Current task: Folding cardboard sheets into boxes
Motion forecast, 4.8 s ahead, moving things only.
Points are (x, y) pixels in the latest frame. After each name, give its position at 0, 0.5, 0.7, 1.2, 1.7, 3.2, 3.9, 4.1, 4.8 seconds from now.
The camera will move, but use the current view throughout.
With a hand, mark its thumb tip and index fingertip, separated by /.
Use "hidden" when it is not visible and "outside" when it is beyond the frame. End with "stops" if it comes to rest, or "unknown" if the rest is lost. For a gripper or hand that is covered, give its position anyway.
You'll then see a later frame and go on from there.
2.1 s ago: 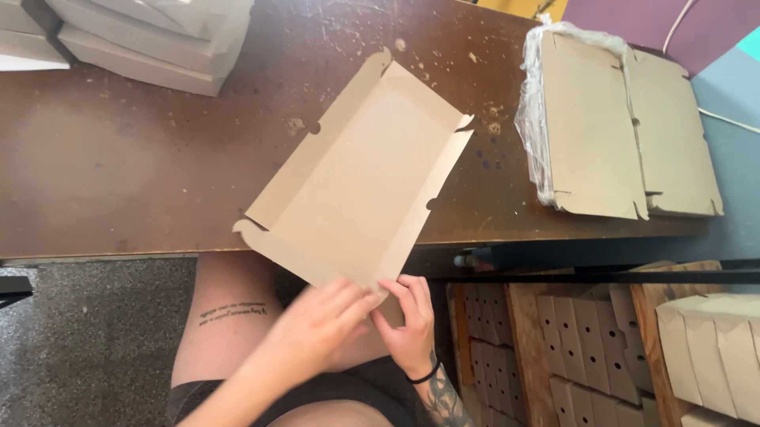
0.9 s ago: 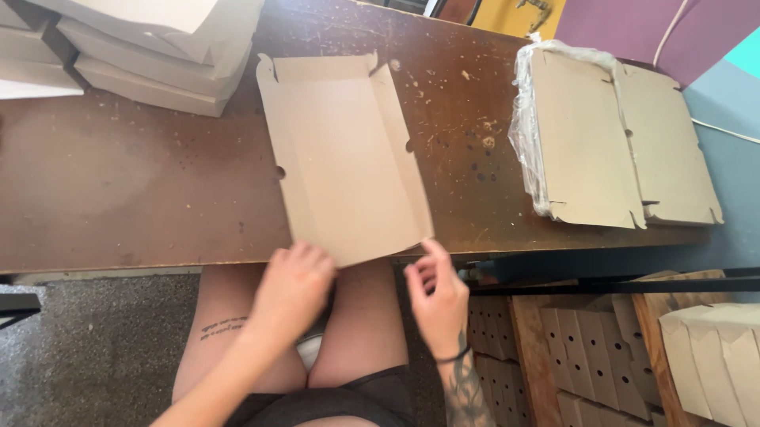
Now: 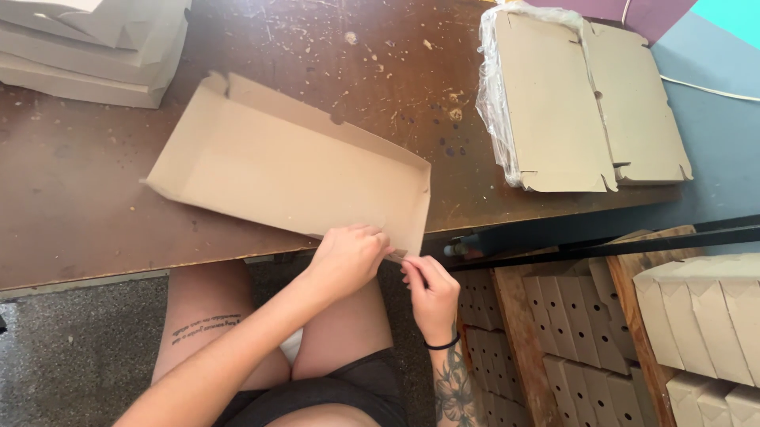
notched cardboard box lid: (297, 168) (329, 180) (310, 155) (324, 165) (316, 148) (292, 147) (303, 194) (344, 244) (522, 201)
folded cardboard box base: (83, 17) (83, 17) (83, 17) (83, 17) (83, 17) (83, 17) (83, 17) (83, 17) outside
left hand: (387, 249)/(381, 250) (284, 252)/(286, 240) (281, 259)/(280, 252) (337, 283)/(336, 275) (348, 245)/(340, 254) (347, 233)/(337, 242) (315, 314)/(301, 308) (236, 388)/(238, 367) (172, 139)/(190, 126)
right hand: (406, 258)/(402, 258) (439, 224)/(449, 206) (404, 223)/(437, 177) (370, 274)/(368, 268) (366, 256)/(365, 256) (363, 257)/(361, 259) (388, 274)/(405, 236) (405, 216)/(445, 177) (513, 279)/(524, 235)

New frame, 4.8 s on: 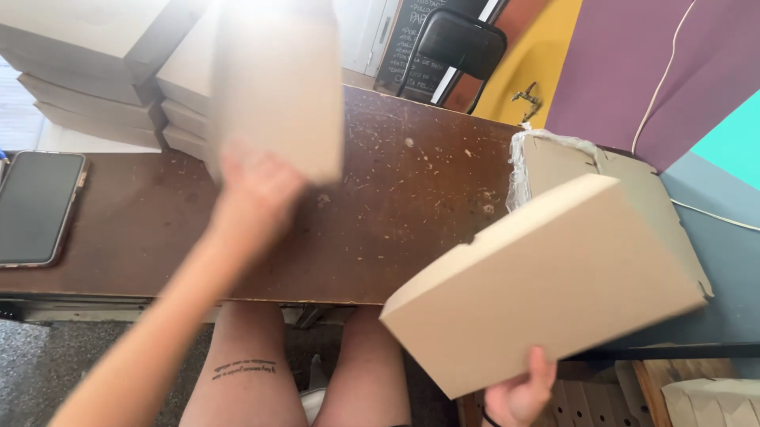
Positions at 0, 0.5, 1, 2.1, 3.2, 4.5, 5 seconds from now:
notched cardboard box lid: (546, 285) (483, 266) (382, 182) (367, 224) (293, 27) hidden hidden
folded cardboard box base: (279, 89) (364, 216) (364, 216) hidden hidden hidden hidden
slotted cardboard box blank: (564, 164) (564, 164) (564, 164) (564, 164) (564, 164) (564, 164) (598, 198)
left hand: (280, 198)/(295, 191) (383, 346)/(376, 263) (353, 215)/(336, 183) (333, 307)/(288, 259) (226, 228)/(218, 209) unknown
right hand: (539, 352)/(548, 316) (519, 302)/(500, 282) (421, 183)/(446, 189) (397, 251)/(416, 243) (314, 57)/(369, 37) (538, 269)/(562, 258) (541, 274)/(563, 260)

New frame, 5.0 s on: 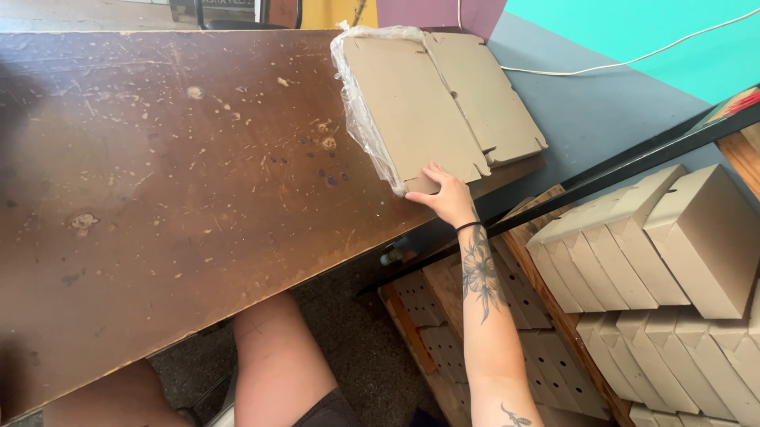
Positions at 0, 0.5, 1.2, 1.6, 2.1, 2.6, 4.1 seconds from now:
slotted cardboard box blank: (412, 109) (377, 149) (121, 245) (124, 240) (115, 247) (106, 260) (171, 291)
right hand: (404, 194)/(422, 169) (350, 228)/(345, 215) (230, 356)/(217, 324) (223, 324)/(237, 319) (228, 335)/(226, 333) (255, 333)/(238, 313) (271, 347)/(258, 318)

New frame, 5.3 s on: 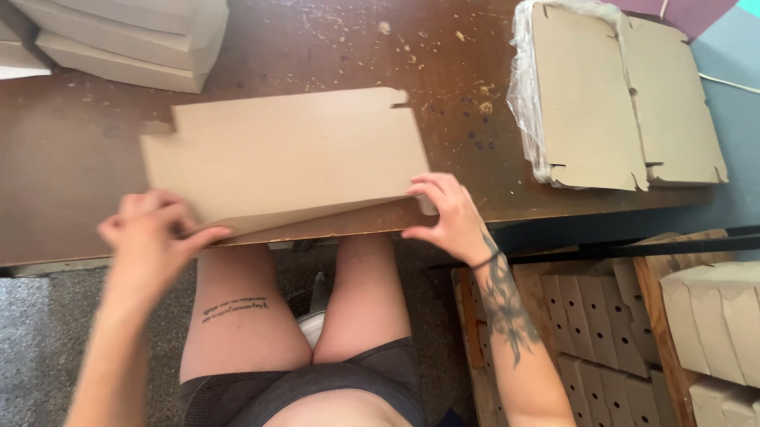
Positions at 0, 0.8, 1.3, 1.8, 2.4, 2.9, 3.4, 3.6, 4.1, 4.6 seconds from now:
slotted cardboard box blank: (289, 160) (277, 180) (268, 184) (394, 204) (326, 137) (335, 129) (338, 138) (337, 136) (317, 151) (312, 170)
left hand: (229, 236)/(196, 243) (310, 245)/(301, 249) (300, 252)/(300, 257) (334, 238)/(343, 237) (297, 251)/(274, 249) (285, 234)/(260, 223) (349, 250)/(347, 250) (346, 251)/(345, 253) (237, 254)/(259, 215) (240, 257)/(243, 244)
right hand: (401, 233)/(410, 196) (413, 228)/(409, 221) (404, 217)/(413, 219) (486, 276)/(478, 269) (355, 243)/(372, 243) (359, 248)/(380, 216) (392, 231)/(400, 233) (393, 224)/(404, 226) (400, 241)/(410, 219) (394, 225)/(373, 206)

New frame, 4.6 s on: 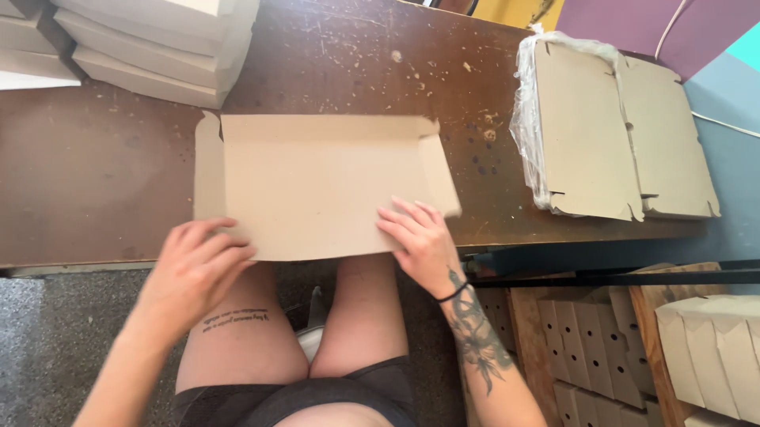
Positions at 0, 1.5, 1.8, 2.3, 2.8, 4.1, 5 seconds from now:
slotted cardboard box blank: (323, 186) (344, 184) (340, 168) (328, 149) (367, 160) (334, 169) (359, 162)
left hand: (249, 266)/(253, 254) (334, 300)/(336, 297) (357, 270)/(340, 281) (347, 266)/(341, 272) (319, 277)/(315, 272) (410, 256)/(405, 258) (381, 291)/(390, 260)
right hand: (399, 243)/(380, 223) (376, 294)/(376, 296) (387, 288)/(390, 294) (368, 268)/(372, 272) (424, 256)/(433, 245) (418, 257)/(425, 263) (391, 274)/(393, 251)

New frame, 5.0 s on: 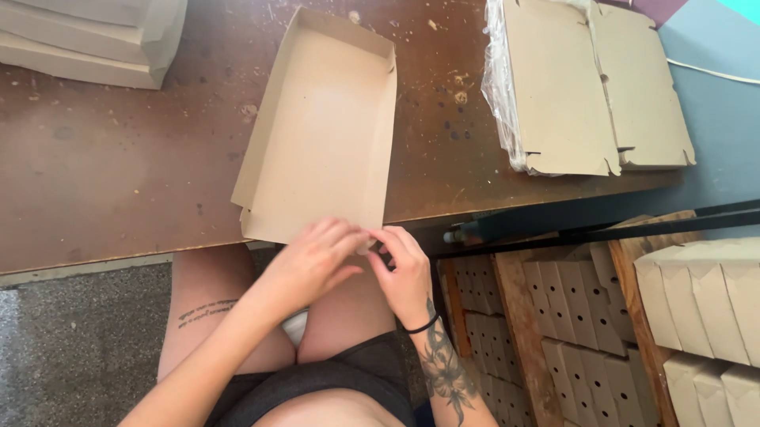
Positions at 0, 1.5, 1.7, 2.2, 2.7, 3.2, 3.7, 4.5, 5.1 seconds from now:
slotted cardboard box blank: (323, 136) (326, 118) (330, 123) (358, 138) (352, 134) (351, 132) (347, 146) (307, 100) outside
left hand: (359, 270)/(366, 238) (309, 230)/(309, 220) (339, 241)/(346, 234) (400, 235)/(388, 233) (405, 217)/(394, 221) (403, 221)/(391, 225) (375, 249)/(363, 241) (218, 243)/(229, 245) outside
right hand: (369, 252)/(368, 228) (388, 211)/(389, 211) (407, 217)/(423, 184) (426, 248)/(424, 246) (439, 247)/(432, 240) (418, 235)/(416, 234) (436, 249)/(435, 233) (338, 234)/(345, 234) outside

